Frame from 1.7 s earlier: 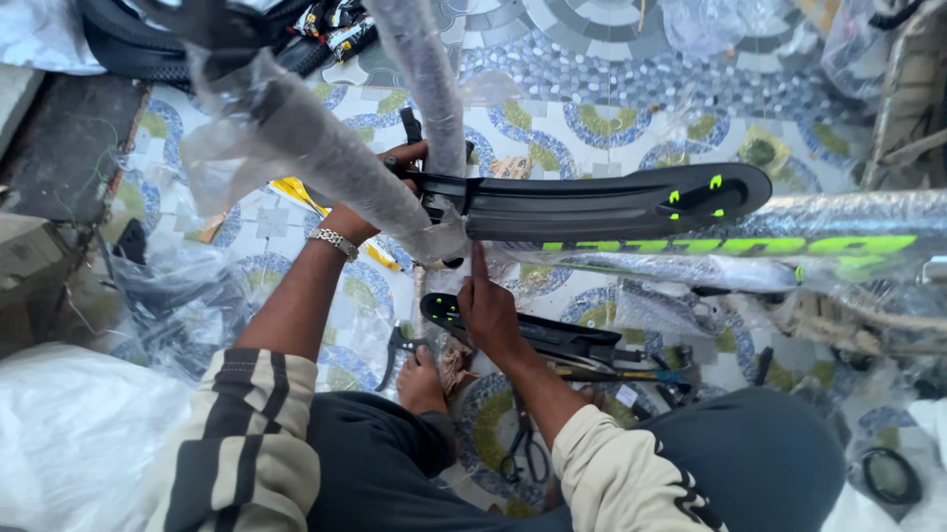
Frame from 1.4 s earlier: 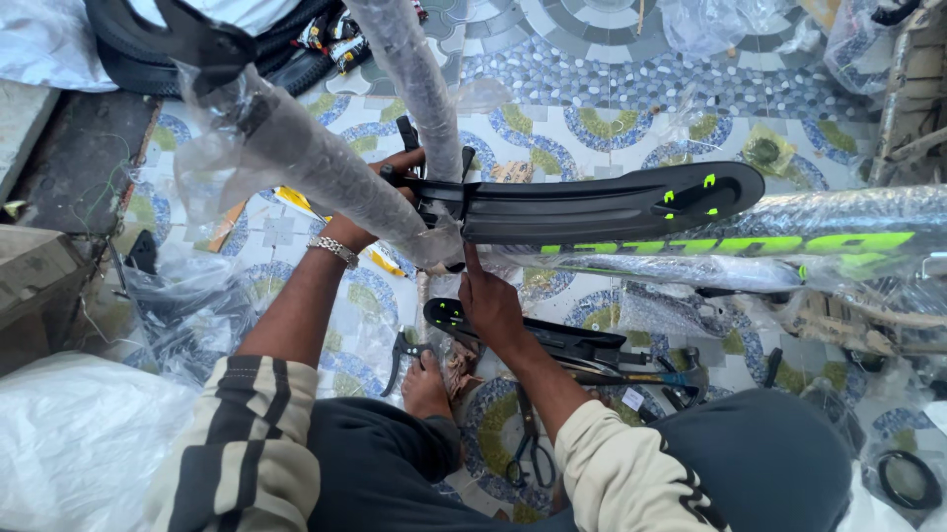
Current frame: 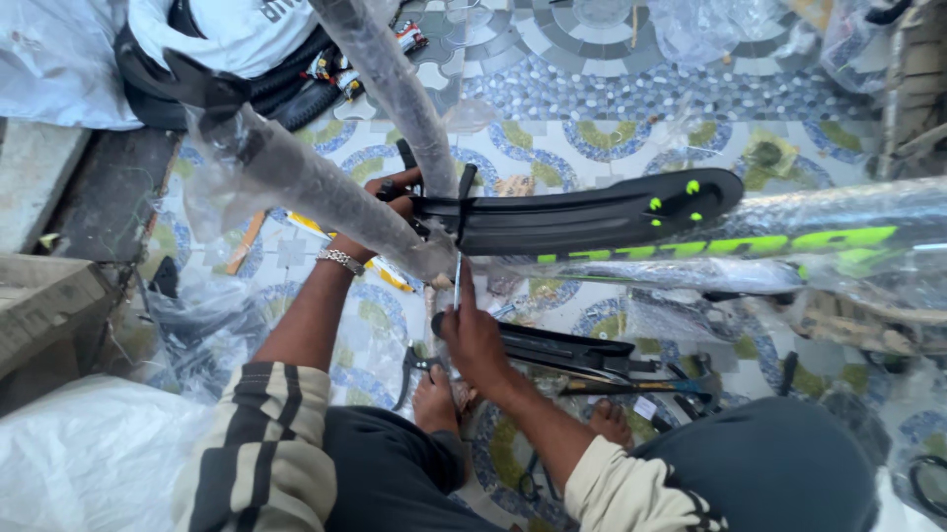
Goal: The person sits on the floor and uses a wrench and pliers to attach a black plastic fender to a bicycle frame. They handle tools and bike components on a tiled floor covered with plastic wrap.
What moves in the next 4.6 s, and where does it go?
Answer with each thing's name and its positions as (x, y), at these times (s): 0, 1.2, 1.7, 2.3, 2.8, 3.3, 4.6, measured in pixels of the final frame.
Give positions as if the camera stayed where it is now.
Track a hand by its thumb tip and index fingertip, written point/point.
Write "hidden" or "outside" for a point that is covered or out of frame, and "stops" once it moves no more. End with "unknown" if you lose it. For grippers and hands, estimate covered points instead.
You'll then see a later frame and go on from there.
silver wrench: (457, 281) (470, 280) (471, 284) (466, 309) (479, 306) (484, 310) (477, 290)
plastic-wrapped bicycle fork: (333, 192) (339, 195) (344, 197) (381, 182) (396, 169) (396, 170) (420, 169)
left hand: (407, 206)/(427, 171) (433, 233)/(420, 178) (430, 227)/(398, 175) (437, 239)/(435, 196) (440, 222)/(435, 190) (437, 225)/(435, 189) (443, 236)/(435, 187)
right hand: (450, 307)/(472, 257) (467, 302)/(479, 262) (468, 301)/(478, 264) (460, 293)/(470, 261) (474, 294)/(494, 248) (468, 284)/(475, 256) (472, 291)/(490, 254)

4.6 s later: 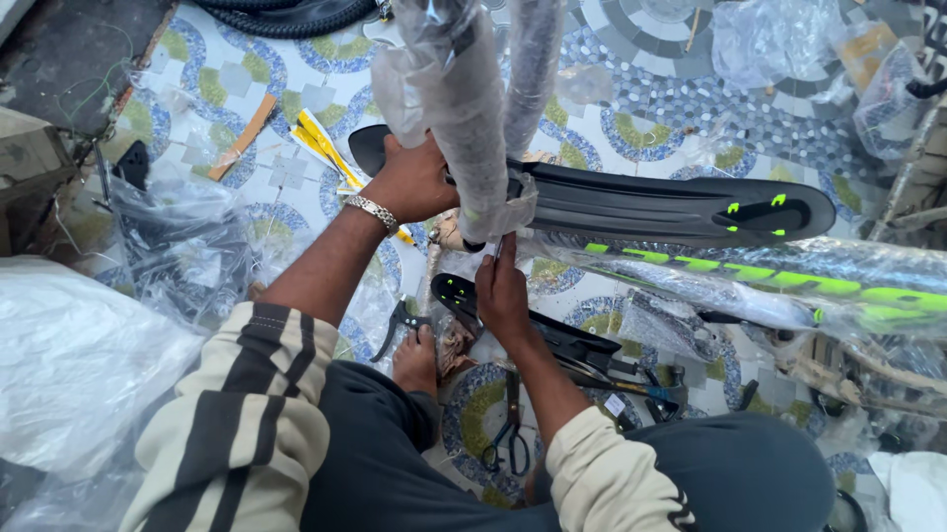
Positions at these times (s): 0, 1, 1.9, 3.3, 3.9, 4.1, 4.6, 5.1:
silver wrench: (490, 260) (500, 267) (493, 268) (492, 292) (494, 275) (501, 271) (497, 303) (502, 279)
plastic-wrapped bicycle fork: (471, 118) (484, 116) (477, 123) (498, 127) (516, 122) (517, 120) (514, 126) (531, 128)
right hand: (484, 260)/(511, 227) (498, 255)/(526, 224) (490, 248)/(512, 218) (496, 246)/(512, 223) (497, 245)/(524, 214) (498, 248)/(526, 218) (514, 240)/(510, 235) (503, 251)/(531, 217)

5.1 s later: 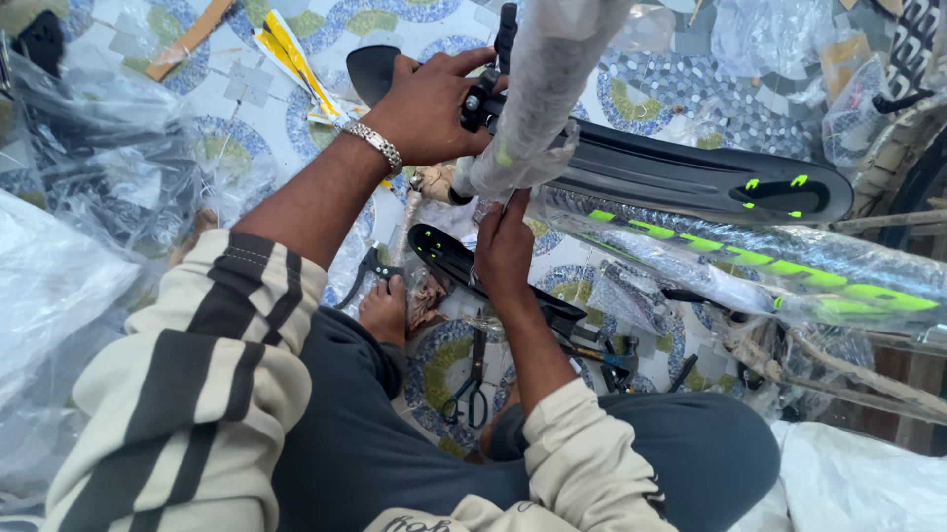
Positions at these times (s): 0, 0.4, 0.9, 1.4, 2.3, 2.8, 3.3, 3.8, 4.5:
silver wrench: (487, 236) (517, 257) (489, 235) (487, 233) (494, 232) (527, 256) (487, 238) (496, 241) (502, 261)
plastic-wrapped bicycle fork: (545, 77) (543, 81) (554, 77) (555, 87) (555, 88) (548, 96) (560, 88) (547, 95) (542, 93)
right hand: (492, 207)/(526, 175) (498, 213)/(502, 179) (490, 204)/(519, 171) (485, 213)/(515, 184) (494, 218)/(526, 188) (518, 205)/(515, 183) (487, 204)/(516, 177) (496, 214)/(526, 177) (504, 216)/(518, 186)

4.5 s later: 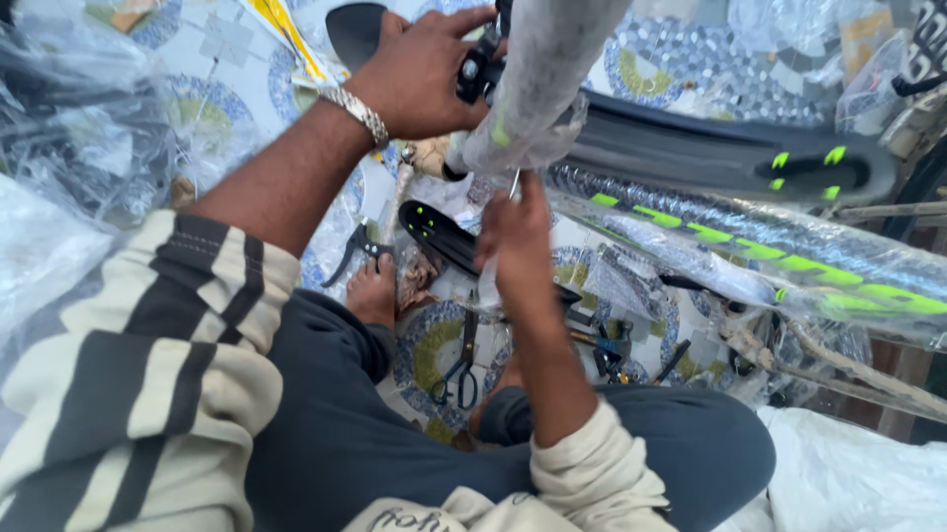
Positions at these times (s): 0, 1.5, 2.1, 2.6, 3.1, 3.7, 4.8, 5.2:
silver wrench: (497, 244) (496, 214) (504, 239) (534, 247) (500, 206) (482, 227) (518, 233) (498, 213)
plastic-wrapped bicycle fork: (547, 62) (563, 58) (532, 66) (580, 58) (562, 51) (548, 56) (555, 65) (581, 55)
left hand: (482, 118)/(499, 56) (489, 118)/(508, 44) (476, 112)/(492, 51) (494, 111)/(512, 51) (499, 110)/(500, 35) (490, 109)/(484, 53) (488, 112)/(511, 51) (505, 110)/(507, 42)
right hand: (501, 197)/(517, 164) (490, 200)/(527, 165) (500, 190)/(511, 149) (527, 199)/(529, 162) (492, 195)/(530, 155) (486, 198)/(522, 151) (509, 186)/(515, 152) (489, 202)/(529, 160)

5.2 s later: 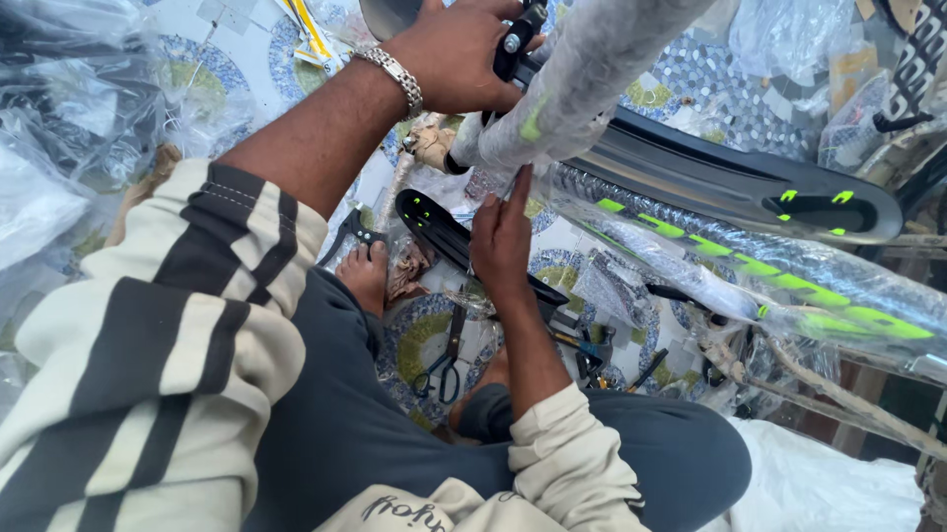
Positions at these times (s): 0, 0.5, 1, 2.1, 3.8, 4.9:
silver wrench: (497, 210) (502, 203) (520, 235) (501, 245) (482, 212) (494, 221)
long black fender with green clips: (644, 157) (646, 156) (647, 154) (643, 153) (599, 197) hidden
plastic-wrapped bicycle fork: (595, 59) (605, 55) (582, 63) (589, 58) (381, 87) hidden
left hand: (515, 107)/(523, 38) (515, 106)/(527, 47) (512, 107)/(537, 18) (514, 103)/(511, 41) (430, 131)/(428, 108) unknown
right hand: (489, 198)/(533, 159) (494, 193)/(533, 162) (514, 184)/(519, 149) (511, 206)/(553, 162) (467, 214)/(518, 169) (485, 215)/(519, 169)

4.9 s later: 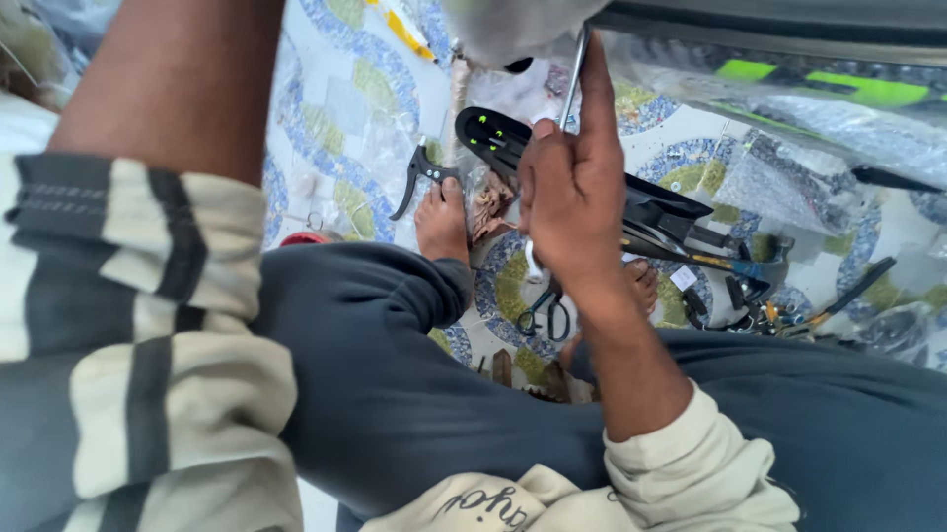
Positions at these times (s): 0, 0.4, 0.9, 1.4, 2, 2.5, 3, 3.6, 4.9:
silver wrench: (558, 136) (551, 169) (552, 126) (521, 99) (523, 109) (525, 118) (534, 190) (737, 13) hidden
long black fender with green clips: hidden hidden hidden outside (720, 32) outside outside outside outside
right hand: (543, 130)/(587, 45) (542, 115)/(572, 10) (533, 124)/(589, 57) (508, 119)/(559, 42) (496, 128)/(523, 68) (509, 140)/(567, 69) (540, 238)/(546, 178) (754, 31)/outside outside

